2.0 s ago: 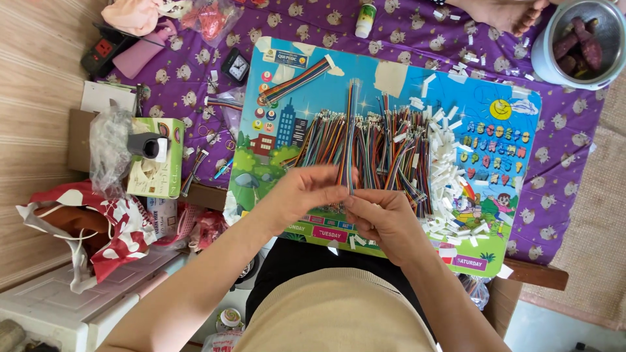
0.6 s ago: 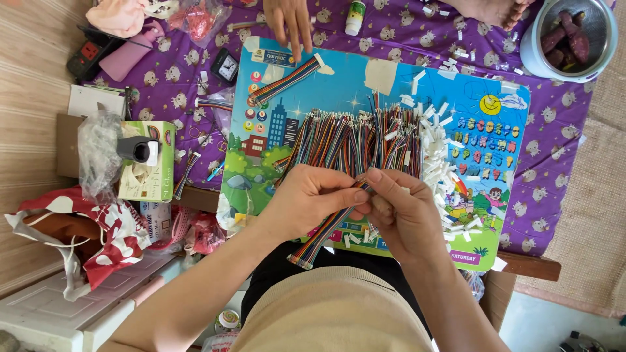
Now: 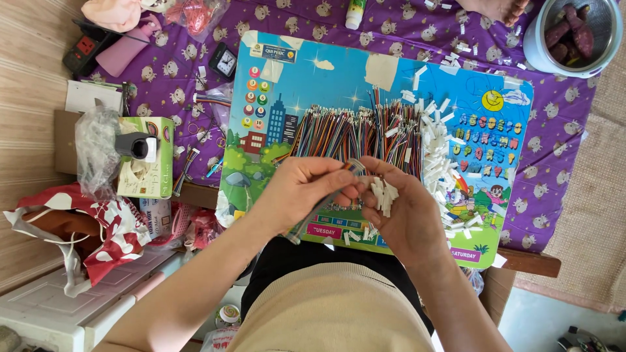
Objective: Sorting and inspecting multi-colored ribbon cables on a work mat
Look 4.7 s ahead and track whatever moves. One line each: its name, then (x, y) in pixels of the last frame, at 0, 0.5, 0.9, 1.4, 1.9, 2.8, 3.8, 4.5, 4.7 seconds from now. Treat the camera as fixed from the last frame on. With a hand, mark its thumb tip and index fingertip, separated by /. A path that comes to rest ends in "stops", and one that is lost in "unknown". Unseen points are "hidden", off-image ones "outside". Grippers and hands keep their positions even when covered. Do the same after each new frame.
multi-colored ribbon cable: (321, 203) (315, 221) (312, 218) (291, 217) (291, 215) (292, 215) (294, 210) (297, 217) (293, 219)
handful of small white connectors: (383, 195) (378, 197) (369, 208) (374, 213) (375, 214) (383, 213) (382, 207) (378, 213) (378, 211)
left hand: (351, 177)/(360, 180) (354, 215)/(356, 224) (350, 210)/(351, 221) (339, 218)/(341, 226) (341, 218)/(342, 227) (341, 216)/(344, 225) (340, 213)/(340, 222) (335, 217)/(333, 232) (336, 216)/(332, 233)
right hand: (386, 178)/(363, 162) (368, 200)/(360, 175) (361, 201)/(352, 192) (367, 213)/(355, 197) (369, 215)/(357, 198) (368, 215)/(360, 200) (360, 213)/(357, 204) (348, 213)/(347, 205) (348, 214)/(348, 207)

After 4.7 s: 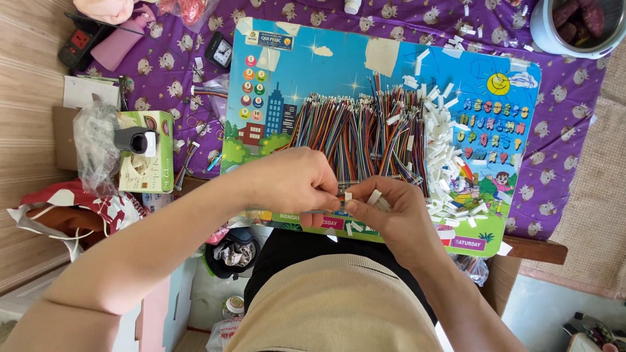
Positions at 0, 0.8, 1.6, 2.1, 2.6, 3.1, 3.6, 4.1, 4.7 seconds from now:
multi-colored ribbon cable: (289, 208) (298, 177) (267, 48) stops
multi-colored ribbon cable: hidden hidden hidden (314, 147) (311, 162) (304, 167) (317, 214) (317, 215) (302, 195)
handful of small white connectors: (378, 199) (378, 178) (370, 196) (344, 205) (351, 209) (360, 215) hidden hidden (369, 183)
left hand: (335, 205)/(330, 223) (335, 173)/(334, 188) (295, 171)/(288, 179) (313, 177)/(306, 189) (325, 210)/(329, 195) (296, 124)/(308, 119) (347, 191)/(350, 190) (352, 190)/(355, 192) (334, 172)/(341, 177)
right hand: (347, 203)/(347, 196) (354, 177)/(351, 172) (359, 168)/(347, 170) (326, 180)/(320, 190) (324, 206)/(317, 208) (327, 216)/(326, 221) (358, 163)/(344, 171) (359, 161)/(347, 174) (370, 174)/(345, 147)

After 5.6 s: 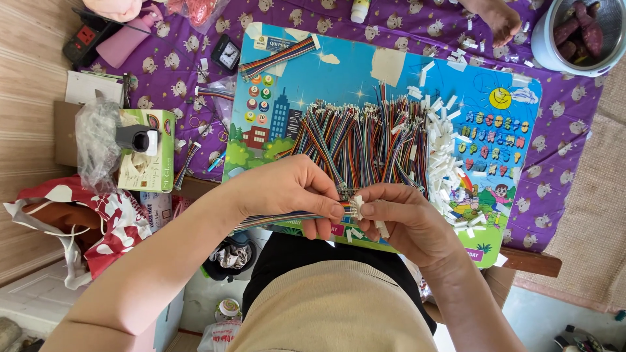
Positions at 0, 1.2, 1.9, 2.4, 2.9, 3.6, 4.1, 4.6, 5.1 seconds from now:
multi-colored ribbon cable: (291, 214) (291, 214) (293, 212) (297, 206) (305, 196) (275, 71) stops
multi-colored ribbon cable: hidden hidden hidden hidden hidden hidden (341, 136) (339, 144) (343, 162)
handful of small white connectors: (375, 217) (381, 217) (390, 207) (381, 207) (383, 200) hidden hidden hidden (385, 223)
left hand: (341, 212)/(340, 220) (340, 216)/(343, 223) (342, 209)/(343, 220) (333, 206)/(332, 223) (335, 193)/(327, 213) (298, 70)/(301, 81) (345, 189)/(352, 190) (367, 189)/(370, 193) (340, 114)/(352, 114)
right hand: (367, 211)/(355, 199) (365, 217)/(356, 204) (358, 208)/(359, 199) (348, 203)/(347, 197) (357, 195)/(357, 189) (351, 177)/(356, 180) (354, 186)/(351, 189) (357, 207)/(355, 211) (356, 222)/(358, 227)

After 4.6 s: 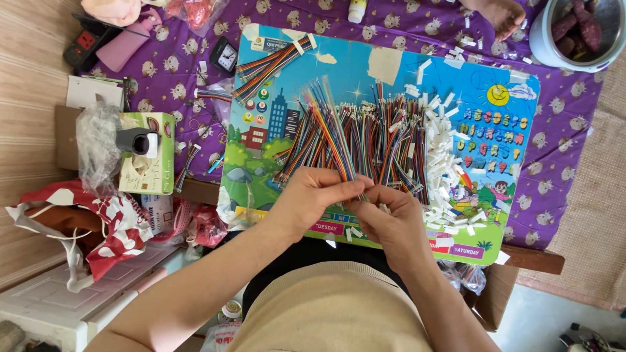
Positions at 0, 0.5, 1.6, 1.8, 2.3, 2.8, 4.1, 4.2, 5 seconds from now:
multi-colored ribbon cable: (335, 142) (339, 160) (333, 221) (331, 222) (325, 225) (320, 207) (296, 202) stops
handful of small white connectors: hidden (383, 221) hidden hidden hidden (392, 201) (386, 212) (386, 212) (393, 206)
left hand: (364, 186)/(367, 190) (334, 111)/(346, 111) (373, 198)/(378, 197) (370, 199)/(372, 203) (368, 198)/(370, 198) (354, 181)/(361, 182) (349, 210)/(352, 213) stops
right hand: (355, 205)/(352, 209) (354, 220)/(356, 225) (371, 165)/(364, 173) (375, 163)/(369, 184) (371, 165)/(363, 182) (393, 164)/(372, 150) (373, 202)/(360, 184) (372, 203)/(360, 184) (370, 208)/(362, 194)

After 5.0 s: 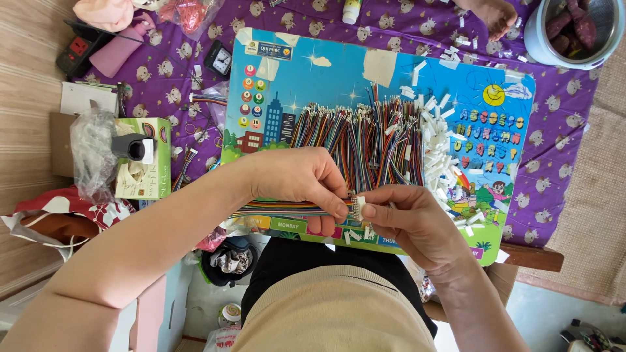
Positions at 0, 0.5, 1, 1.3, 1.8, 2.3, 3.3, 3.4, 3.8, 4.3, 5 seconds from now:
multi-colored ribbon cable: (291, 209) (294, 217) (296, 215) (299, 208) (307, 208) (313, 211) (317, 205) (318, 203) (315, 202) (314, 213) (316, 214)
left hand: (345, 219)/(349, 223) (344, 211)/(343, 216) (336, 215)/(340, 226) (341, 200)/(347, 214) (343, 188)/(347, 201) (348, 187)/(355, 205) (352, 207)/(340, 224) (343, 205)/(329, 224) (343, 199)/(332, 218) (342, 194)/(328, 206) (343, 197)/(327, 209)
right hand: (366, 213)/(358, 198) (359, 206)/(358, 195) (349, 212)/(350, 204) (355, 202)/(355, 196) (363, 208)/(360, 200) (366, 205)/(364, 196) (362, 202)/(363, 196) (364, 203)/(364, 197) (360, 199)/(359, 194) (359, 202)/(356, 196) (363, 205)/(360, 199)

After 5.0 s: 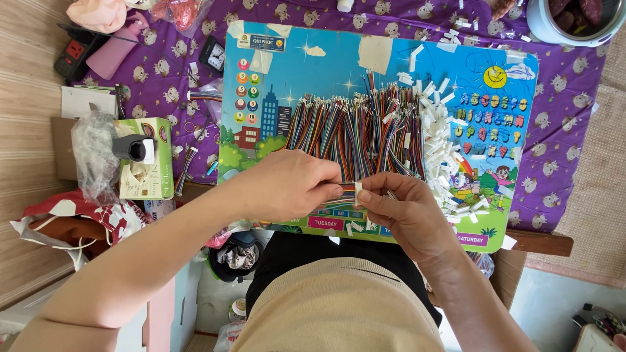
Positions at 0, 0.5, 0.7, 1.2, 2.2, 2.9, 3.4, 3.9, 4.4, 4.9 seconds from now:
multi-colored ribbon cable: (307, 203) (308, 205) (306, 205) (307, 198) (264, 96) (250, 70) stops
multi-colored ribbon cable: hidden hidden hidden hidden hidden (316, 157) (321, 159) (317, 221) (322, 223) (314, 226)
handful of small white connectors: hidden hidden hidden hidden (378, 196) (334, 215) hidden hidden hidden hidden
left hand: (339, 186)/(324, 199) (339, 189)/(325, 203) (339, 185)/(323, 202) (338, 184)/(326, 198) (295, 95)/(288, 104) (307, 188)/(298, 201) (340, 172)/(345, 178) (362, 187)/(360, 195) (353, 194)/(357, 195) (354, 201)/(354, 201)
right hand: (360, 194)/(357, 188) (358, 199)/(357, 191) (356, 198)/(353, 192) (356, 194)/(355, 189) (371, 168)/(357, 169) (314, 193)/(304, 199) (333, 209)/(331, 211) (371, 162)/(356, 169) (366, 164)/(354, 176) (362, 164)/(352, 174)

